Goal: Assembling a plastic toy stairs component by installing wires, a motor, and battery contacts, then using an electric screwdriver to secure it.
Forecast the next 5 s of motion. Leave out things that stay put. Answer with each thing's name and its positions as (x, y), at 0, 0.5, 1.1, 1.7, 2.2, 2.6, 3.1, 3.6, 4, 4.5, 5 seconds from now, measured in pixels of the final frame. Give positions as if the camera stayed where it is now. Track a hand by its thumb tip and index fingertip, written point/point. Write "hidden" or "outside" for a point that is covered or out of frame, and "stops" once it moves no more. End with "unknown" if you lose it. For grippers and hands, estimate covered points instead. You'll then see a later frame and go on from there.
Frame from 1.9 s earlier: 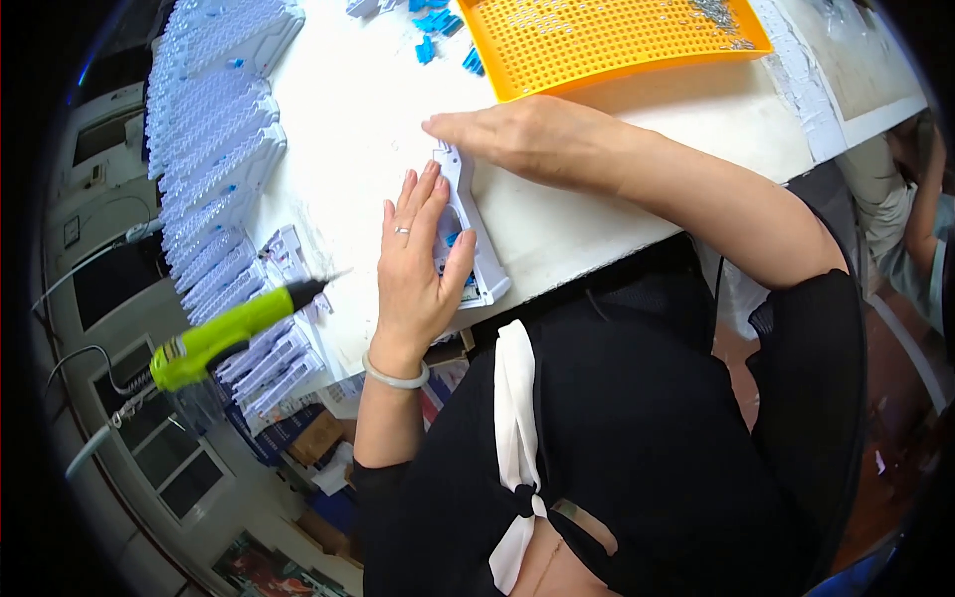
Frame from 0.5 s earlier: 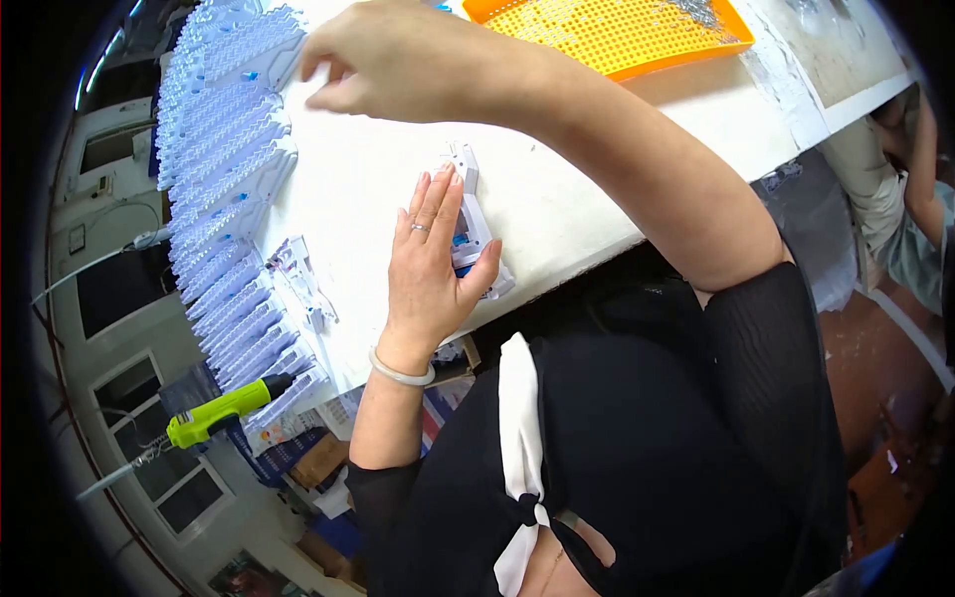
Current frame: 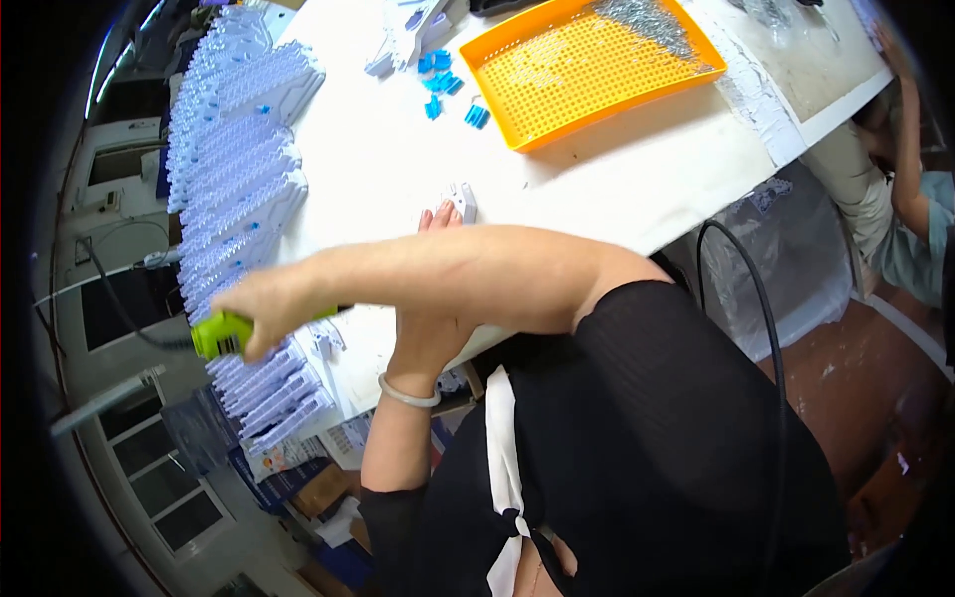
green electric screwdriver: (246, 328) (377, 39) outside outside outside outside outside outside outside (330, 41) (332, 82)
left hand: (487, 277)/(454, 215) (485, 211)/(440, 171) (486, 221)/(446, 174) (489, 222)/(445, 172) (492, 220)/(446, 177) stops
right hand: (250, 370)/(233, 339) (375, 76)/(373, 54) (382, 19)/(394, 11) (391, 14)/(401, 3) (390, 21)/(400, 13) (334, 33)/(343, 24) (404, 5)/outside (402, 8)/(414, 2) (399, 16)/(411, 10) (284, 115)/(291, 101) (296, 145)/(305, 134)

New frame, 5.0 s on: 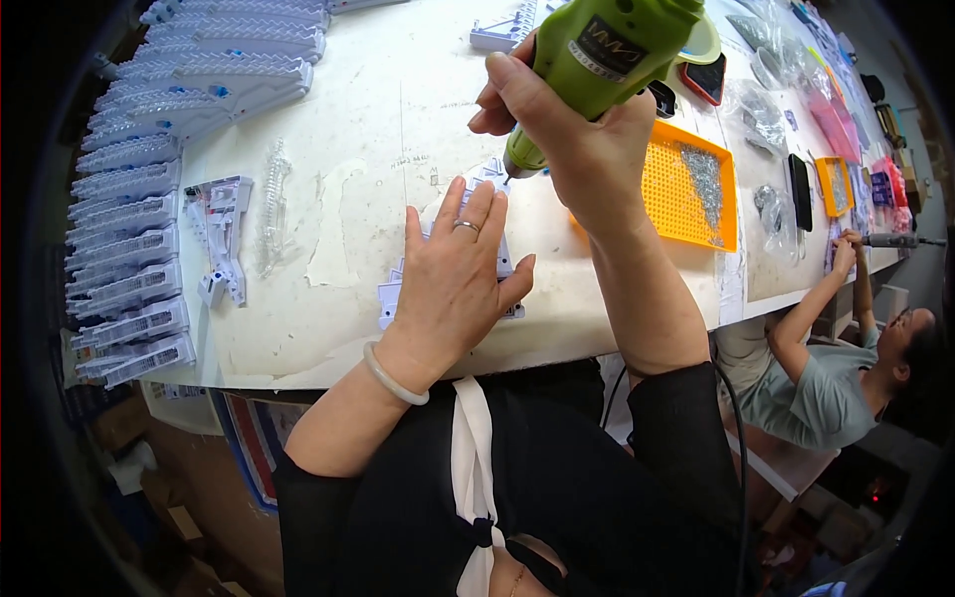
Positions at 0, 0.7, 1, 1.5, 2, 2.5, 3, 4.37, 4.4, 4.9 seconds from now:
green electric screwdriver: (594, 67) (526, 59) (700, 103) (713, 103) (709, 107) (711, 108) (705, 93) (514, 81) (519, 77) (738, 126)
left hand: (521, 261)/(499, 195) (521, 266)/(498, 198) (510, 259)/(493, 203) (505, 261)/(485, 208) (508, 260)/(489, 208) (516, 269)/(483, 207) (523, 285)/(486, 214) (529, 289)/(487, 219) (530, 288)/(488, 219) (515, 284)/(474, 218)
right hand: (494, 69)/(498, 66) (446, 92)/(453, 86) (631, 66)/(633, 32) (665, 83)/(662, 80) (657, 84)/(656, 81) (652, 90)/(654, 88) (630, 60)/(623, 54) (416, 125)/(429, 111) (414, 123)/(425, 109) (684, 93)/(690, 93)

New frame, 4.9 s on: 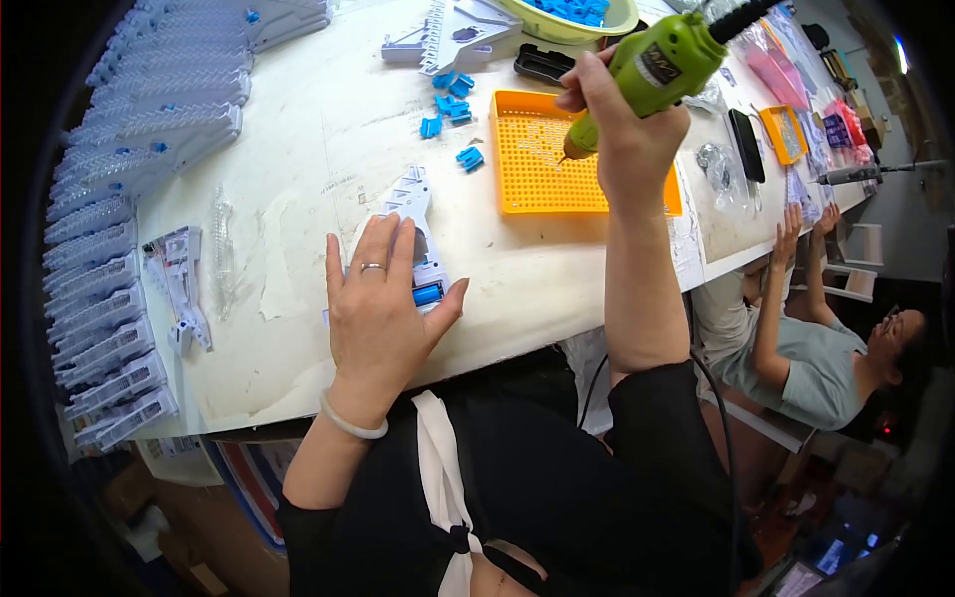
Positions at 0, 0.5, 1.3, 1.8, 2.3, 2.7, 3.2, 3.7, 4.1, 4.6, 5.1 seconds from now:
green electric screwdriver: (646, 82) (633, 77) (629, 83) (581, 114) (539, 130) (505, 144) (479, 153) (632, 103) (630, 101) (599, 93) (586, 98)
left hand: (454, 286)/(403, 229) (524, 253)/(531, 213) (424, 253)/(422, 231) (415, 252)/(412, 246) (422, 319)/(415, 293) (420, 322)/(418, 299) (422, 322)/(421, 298) (422, 317)/(424, 296) (409, 314)/(412, 291) (406, 313)/(408, 292) (417, 320)/(412, 294)
right hand: (582, 62)/(590, 61) (571, 60)/(575, 60) (557, 59)/(556, 52) (469, 91)/(450, 103) (427, 140)/(426, 149) (392, 169)/(394, 173) (369, 203)/(377, 198) (576, 71)/(568, 59) (549, 87)/(560, 75) (525, 79)/(532, 74) (508, 92)/(517, 89)

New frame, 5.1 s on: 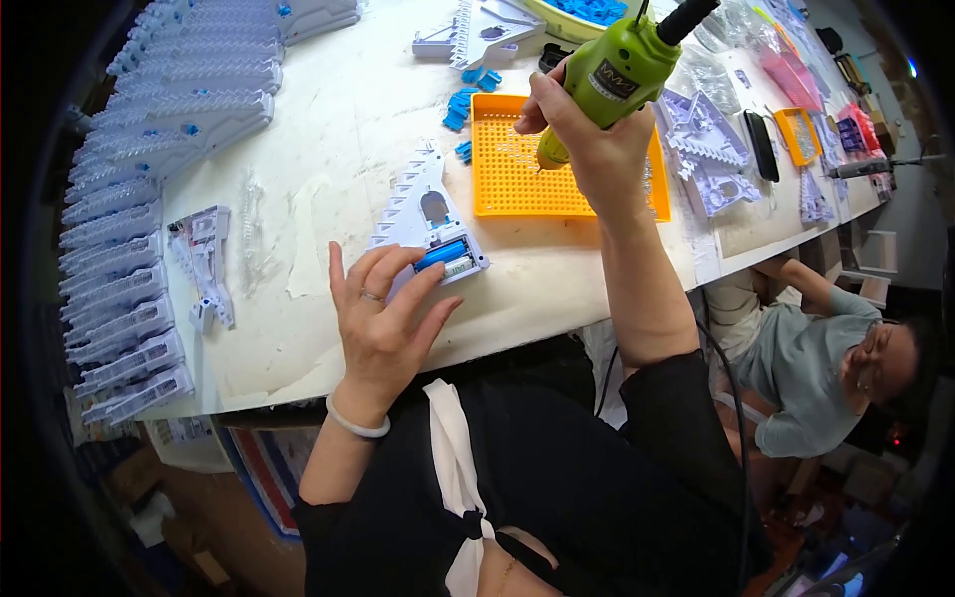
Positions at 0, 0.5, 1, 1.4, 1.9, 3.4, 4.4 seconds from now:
green electric screwdriver: (604, 90) (679, 95) (636, 135) (598, 154) (559, 176) (586, 67) (589, 69)
left hand: (441, 302)/(438, 275) (483, 236)/(474, 207) (467, 258)/(456, 253) (427, 301)/(434, 281) (422, 296)/(438, 280) (413, 307)/(433, 284) (420, 307)/(418, 281)
right hand: (533, 83)/(541, 81) (608, 63)/(592, 55) (498, 145)/(491, 134) (492, 174)/(493, 153) (433, 216)/(436, 211) (520, 57)/(529, 56) (521, 58)/(531, 55)

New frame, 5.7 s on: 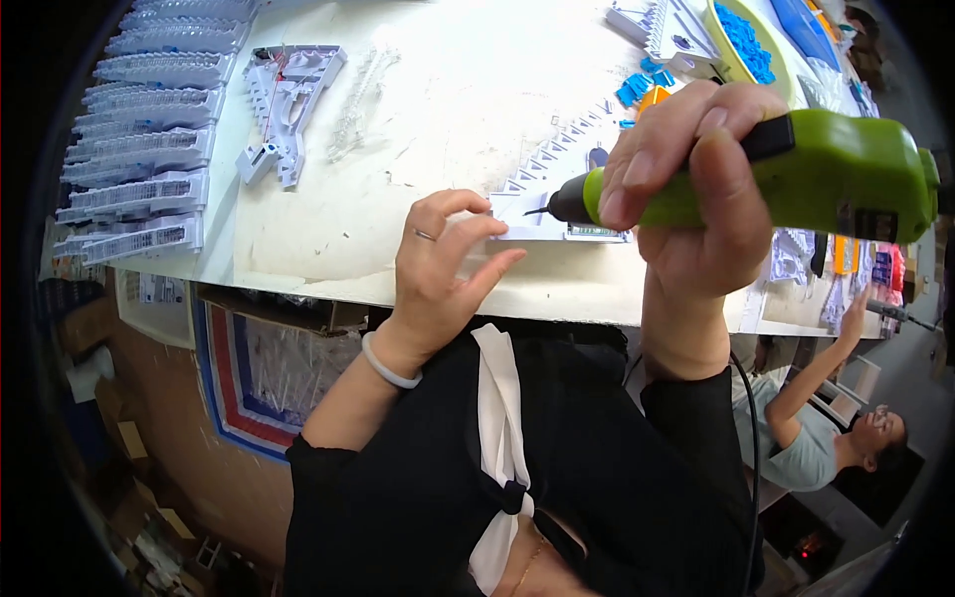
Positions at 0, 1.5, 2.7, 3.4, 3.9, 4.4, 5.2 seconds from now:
green electric screwdriver: (761, 179) (662, 180) (794, 156) (786, 151) (824, 198) (788, 144) (804, 151)
lavender plastic toy stairs assembly: (567, 179) (531, 205) (547, 219) (552, 219) (562, 219) (558, 226) (566, 224)
left hand: (510, 255)/(493, 222) (495, 246)/(480, 229) (522, 214)/(517, 196) (524, 217)/(519, 198) (539, 223)/(531, 171) (527, 235)/(537, 205) (550, 211)/(562, 184)
right hand: (727, 143)/(709, 121) (492, 193)/(509, 164) (761, 120)/(762, 121) (747, 116)/(749, 118) (814, 155)/(806, 147) (759, 103)/(757, 102) (771, 105)/(774, 104)

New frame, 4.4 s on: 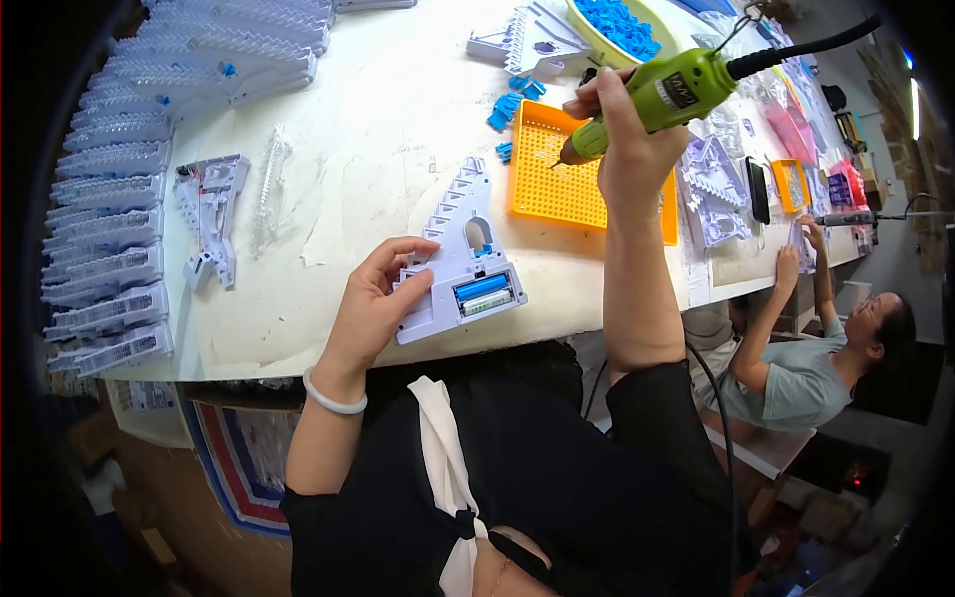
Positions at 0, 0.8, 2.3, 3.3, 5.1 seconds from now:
green electric screwdriver: (652, 104) (676, 105) (639, 189) (573, 163) (80, 333)
left hand: (432, 279)/(436, 249) (441, 252)/(445, 225) (442, 269)/(435, 245) (443, 270)/(436, 242) (447, 341)/(387, 228)
right hand: (607, 77)/(607, 77) (615, 74)/(620, 71) (533, 198)/(526, 171) (387, 238)/(401, 223) (497, 327)/(479, 255)

